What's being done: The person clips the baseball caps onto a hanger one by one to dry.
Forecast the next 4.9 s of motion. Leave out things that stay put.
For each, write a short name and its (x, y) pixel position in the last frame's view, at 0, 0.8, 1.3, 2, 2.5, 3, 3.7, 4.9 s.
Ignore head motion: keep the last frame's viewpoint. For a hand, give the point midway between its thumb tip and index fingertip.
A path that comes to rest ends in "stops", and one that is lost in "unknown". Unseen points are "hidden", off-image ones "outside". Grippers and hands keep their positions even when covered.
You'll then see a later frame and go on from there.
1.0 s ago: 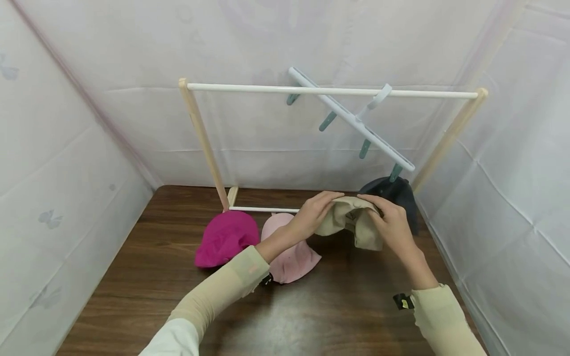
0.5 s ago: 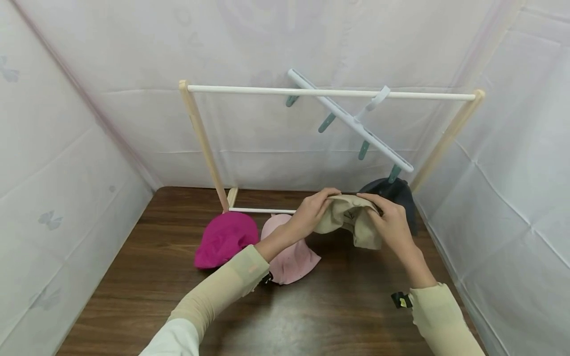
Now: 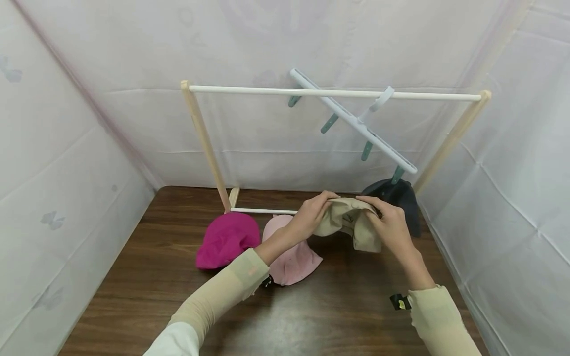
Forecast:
beige baseball cap: (351, 222) (351, 216) (355, 215) (353, 212) (353, 207) (354, 204) (355, 199) (356, 198)
left hand: (329, 201) (332, 193) (336, 190) (333, 187) (335, 182) (337, 177) (339, 171) (345, 167)
right hand: (354, 204) (356, 198) (361, 195) (358, 193) (361, 188) (364, 182) (364, 180) (368, 175)

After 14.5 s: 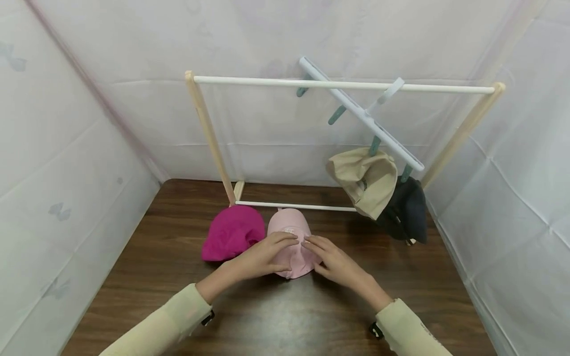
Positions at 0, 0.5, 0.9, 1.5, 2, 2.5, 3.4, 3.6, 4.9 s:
light pink baseball cap: (290, 242) (290, 243) (289, 243) (288, 241) (287, 238) (286, 234) (286, 230) (286, 228) (287, 225)
left hand: (287, 258) (280, 268) (277, 265) (274, 262) (278, 254) (280, 250) (276, 244) (275, 240) (274, 225)
right hand: (302, 255) (297, 261) (296, 263) (295, 263) (293, 262) (293, 249) (294, 238) (296, 235) (297, 223)

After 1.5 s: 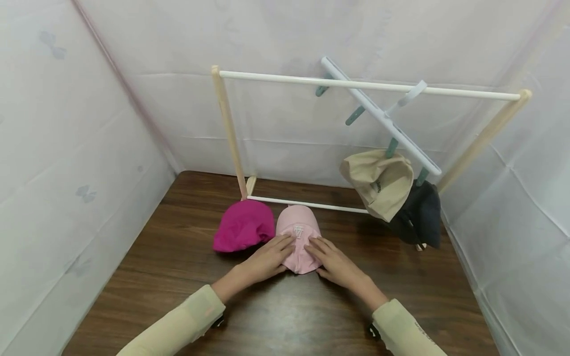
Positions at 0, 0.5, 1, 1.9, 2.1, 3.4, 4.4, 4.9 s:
light pink baseball cap: (298, 238) (298, 235) (297, 231) (297, 227) (297, 225) (299, 222) stops
left hand: (284, 258) (289, 250) (291, 246) (287, 240) (287, 236) (286, 222) (287, 216) (289, 209)
right hand: (304, 260) (302, 259) (303, 246) (305, 236) (307, 232) (309, 221) (318, 213) (319, 210)

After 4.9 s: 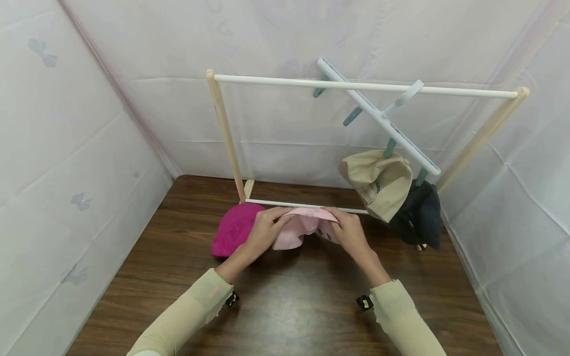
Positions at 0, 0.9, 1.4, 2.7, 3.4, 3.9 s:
light pink baseball cap: (303, 225) (307, 221) (310, 220) (312, 216) (314, 212) (318, 210)
left hand: (288, 213) (291, 204) (295, 202) (298, 197) (299, 192) (302, 191)
right hand: (318, 213) (319, 211) (321, 210) (320, 204) (322, 199) (326, 194)

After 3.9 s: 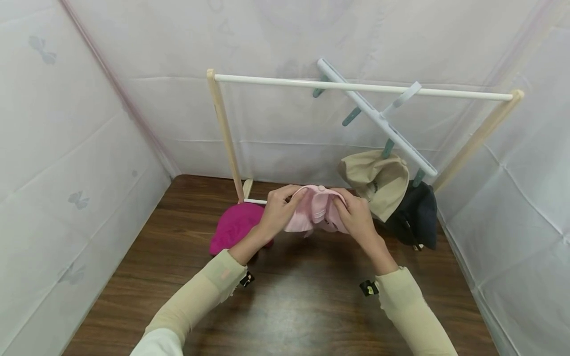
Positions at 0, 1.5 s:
light pink baseball cap: (316, 209) (328, 193)
left hand: (301, 190) (309, 170)
right hand: (324, 194) (341, 174)

